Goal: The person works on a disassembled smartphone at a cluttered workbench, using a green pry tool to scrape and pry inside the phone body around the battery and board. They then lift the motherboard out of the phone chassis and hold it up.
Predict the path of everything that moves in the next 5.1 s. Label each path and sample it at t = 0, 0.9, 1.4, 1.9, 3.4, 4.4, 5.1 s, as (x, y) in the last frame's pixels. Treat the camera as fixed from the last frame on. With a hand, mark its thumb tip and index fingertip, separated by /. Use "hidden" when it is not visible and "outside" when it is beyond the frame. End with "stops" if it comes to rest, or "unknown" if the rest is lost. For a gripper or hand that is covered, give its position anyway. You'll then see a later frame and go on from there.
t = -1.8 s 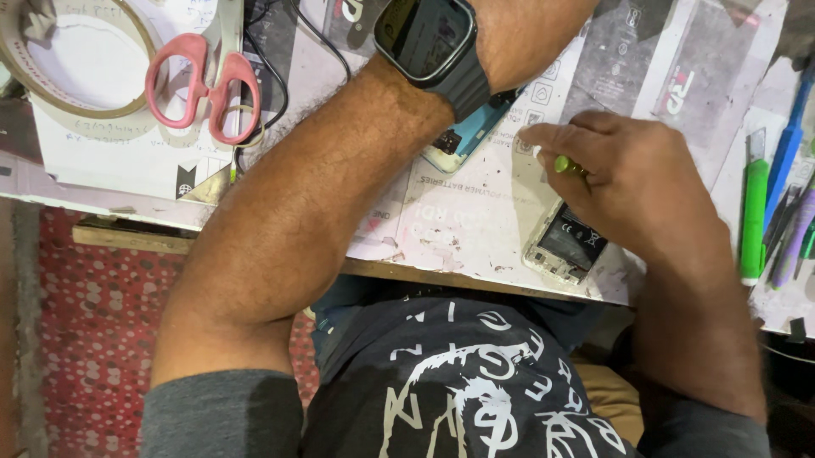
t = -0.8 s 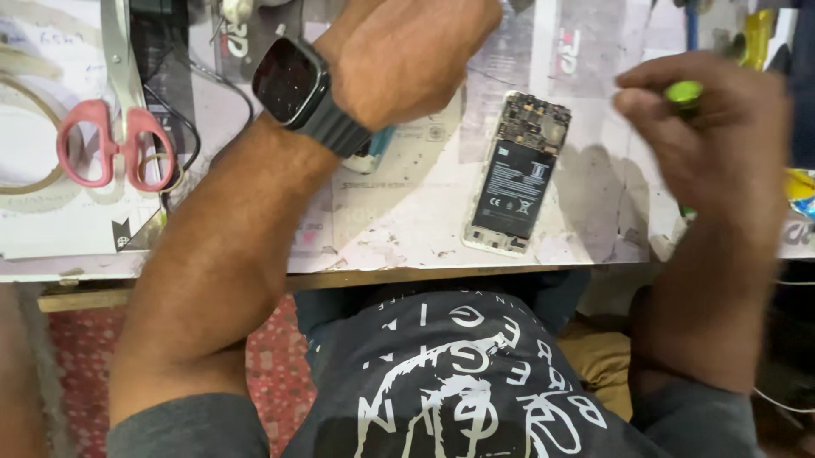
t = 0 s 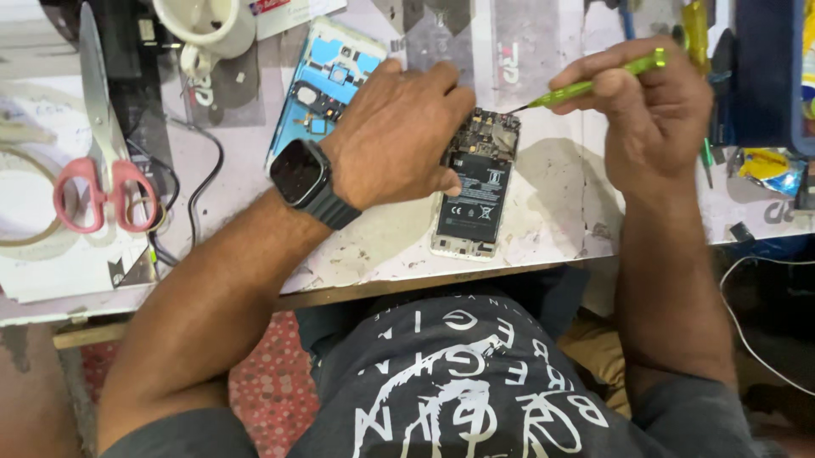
opened smartphone body with black battery: (476, 184) (455, 184) (462, 201) (470, 235) (473, 236) stops
yellow-green precision screwdriver: (588, 85) (559, 130) (580, 218) stops
green utility knife with white end: (594, 143) (594, 143) (594, 143) (594, 143) (570, 134) (546, 169) (549, 193)
left hand: (453, 192)/(453, 117) (488, 212)/(496, 139) (469, 266)/(473, 213) (459, 330)/(460, 280) (472, 322)/(478, 271) (473, 314)/(478, 265) (482, 314)/(488, 268)
right hand: (604, 70)/(591, 62) (563, 150)/(595, 111) (607, 238)/(625, 226) (564, 278)/(580, 274) (551, 245)/(560, 223) (549, 263)/(542, 228) (527, 268)/(536, 257)

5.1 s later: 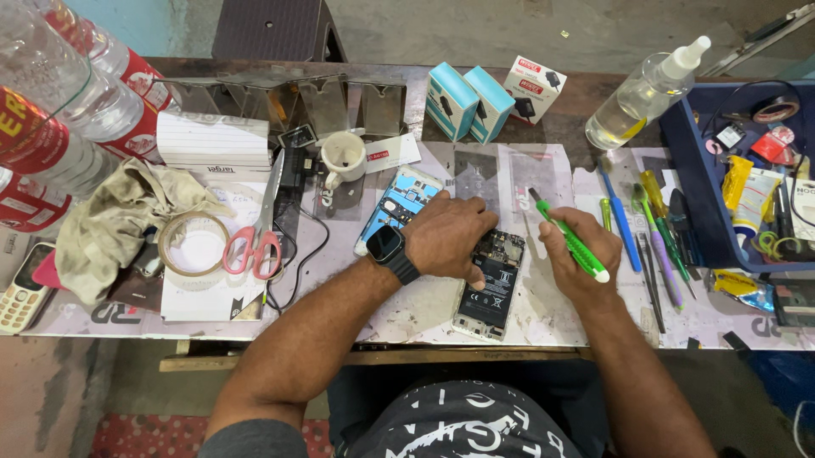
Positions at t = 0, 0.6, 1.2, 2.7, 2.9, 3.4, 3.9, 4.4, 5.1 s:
opened smartphone body with black battery: (490, 286) (498, 285) (500, 275) hidden (491, 273) (486, 273) (486, 272) (481, 274) (465, 284)
green utility knife with white end: (570, 238) (573, 234) (569, 233) (563, 236) (564, 237) (560, 236) (559, 235) (566, 234) (587, 246)
right hand: (538, 214)/(549, 201) (547, 216)/(561, 200) (545, 213)/(560, 196) (534, 214)/(545, 199) (535, 216)/(546, 199) (529, 216)/(536, 195) (528, 215)/(533, 193) (525, 209)/(529, 189) (519, 234)/(515, 226)

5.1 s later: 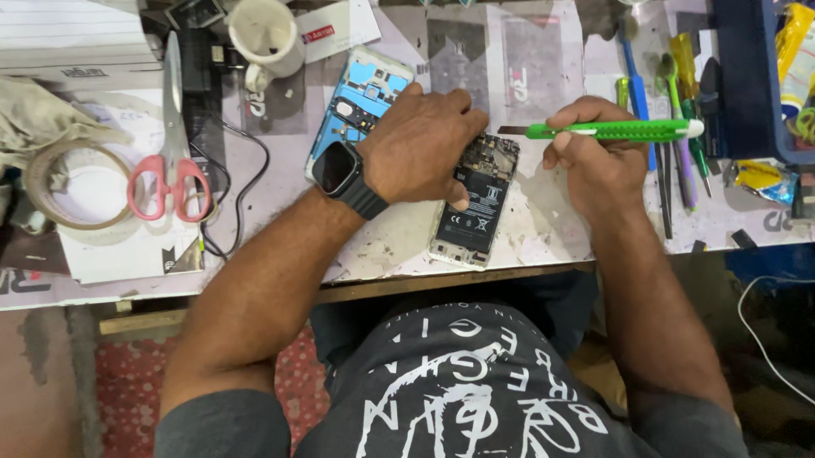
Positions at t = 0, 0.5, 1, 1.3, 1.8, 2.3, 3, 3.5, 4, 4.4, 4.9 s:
opened smartphone body with black battery: (474, 201) (484, 225) (463, 235) (459, 243) (442, 253) (449, 283) (465, 364) (446, 327) (436, 210) (450, 154) (467, 136)
green utility knife with white end: (602, 130) (596, 172) (568, 184) (563, 185) (535, 203) (503, 267) (550, 345) (540, 300) (572, 144) (581, 103) (599, 89)
left hand: (462, 203)/(472, 129) (470, 227)/(488, 162) (451, 240)/(468, 177) (446, 244)/(455, 187) (431, 260)/(442, 197) (424, 309)/(431, 240) (437, 386)/(444, 305) (465, 322)/(479, 223) (439, 212)/(462, 128) (447, 162)/(461, 89) (459, 146)/(472, 75)
right hand: (555, 124)/(550, 112) (548, 158)/(545, 145) (524, 170)/(519, 159) (521, 179)/(522, 162) (494, 192)/(493, 176) (463, 231)/(459, 219) (464, 319)/(504, 288) (455, 267)/(495, 231) (533, 136)/(533, 115) (536, 112)/(539, 97) (563, 105)/(559, 93)

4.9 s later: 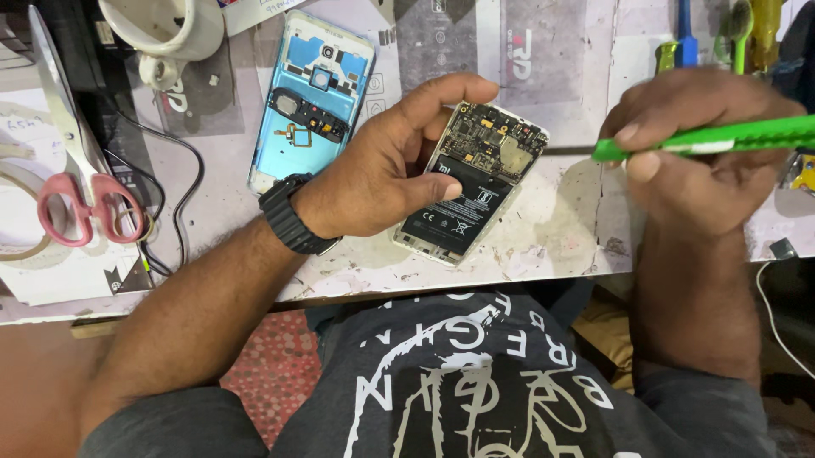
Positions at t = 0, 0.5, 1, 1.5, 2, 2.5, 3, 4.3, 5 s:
opened smartphone body with black battery: (471, 182) (472, 185) (464, 184) (464, 186) (475, 184) (483, 190) (485, 191) (459, 191) (449, 190)
green utility knife with white end: (707, 139) (680, 180) (670, 193) (722, 154) (741, 156) (755, 159) (756, 163) (646, 152) (628, 159)
left hand: (459, 190)/(484, 84) (462, 191)/(489, 90) (453, 189)/(478, 89) (451, 192)/(487, 90) (464, 193)/(498, 78) (468, 199)/(497, 74) (472, 200)/(505, 128) (449, 199)/(480, 127) (437, 196)/(470, 123)
right hand: (633, 153)/(630, 130) (589, 192)/(568, 174) (590, 199)/(561, 186) (633, 160)/(628, 145) (652, 157)/(653, 146) (665, 158)/(665, 144) (659, 169)/(664, 149) (567, 156)/(574, 120) (552, 162)/(555, 126)

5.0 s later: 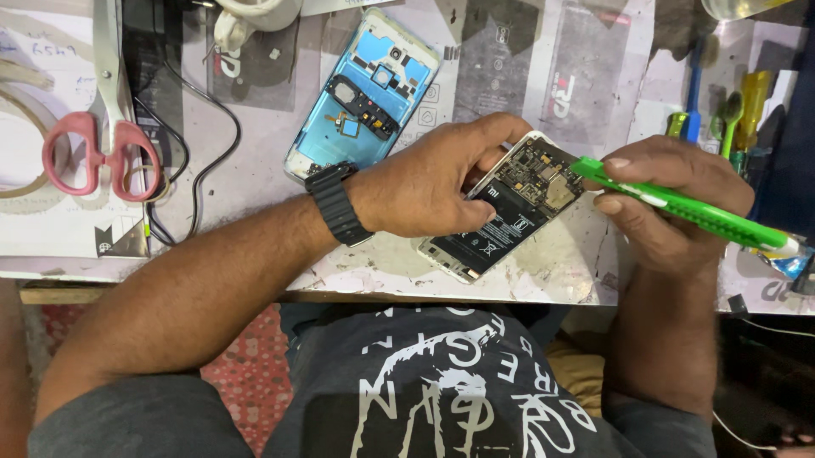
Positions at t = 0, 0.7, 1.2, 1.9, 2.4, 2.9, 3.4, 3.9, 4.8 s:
opened smartphone body with black battery: (503, 207) (505, 206) (507, 206) (512, 208) (511, 210) (510, 209) (507, 211) (507, 209) (470, 271)
green utility knife with white end: (678, 205) (707, 200) (706, 207) (691, 221) (692, 223) (690, 222) (668, 279) (694, 252) (747, 282)
left hand: (490, 211)/(536, 150) (485, 211)/(535, 147) (486, 212)/(537, 151) (490, 214)/(540, 155) (489, 218)/(540, 162) (489, 216)/(541, 159) (489, 216)/(536, 161) (486, 215)/(538, 159) (452, 271)/(500, 214)
right hand: (603, 197)/(615, 167) (639, 194)/(647, 170) (642, 207)/(649, 186) (618, 218)/(613, 206) (624, 219)/(623, 209) (621, 221)/(620, 214) (599, 266)/(593, 254) (624, 258)/(612, 251) (657, 229)/(677, 216)

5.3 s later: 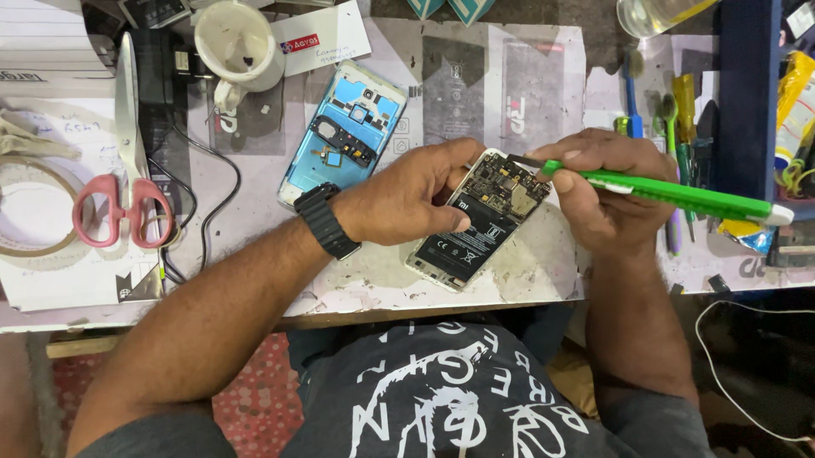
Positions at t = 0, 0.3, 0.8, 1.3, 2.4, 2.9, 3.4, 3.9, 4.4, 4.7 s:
opened smartphone body with black battery: (479, 219) (477, 208) (471, 216) (471, 213) (479, 205) (485, 202) (483, 205) (505, 213) (511, 218) (513, 215)
green utility knife with white end: (652, 188) (649, 159) (625, 117) (603, 106) (663, 110) (676, 119) (677, 141) (700, 128) (713, 142) (718, 140)
left hand: (468, 226)/(499, 181) (465, 216)/(496, 167) (461, 220)/(496, 162) (459, 212)/(485, 131) (464, 206)/(493, 131) (469, 204)/(496, 129) (468, 205)/(495, 128) (471, 219)/(514, 121) (474, 226)/(520, 128) (482, 223)/(522, 148)
right hand: (559, 166)/(576, 151) (561, 149)/(574, 136) (560, 130)/(562, 128) (556, 111)/(553, 122) (597, 108)/(600, 108) (592, 127)/(603, 123) (592, 147)/(607, 133) (631, 158)/(633, 141) (643, 180)/(642, 151) (650, 171)/(653, 144)

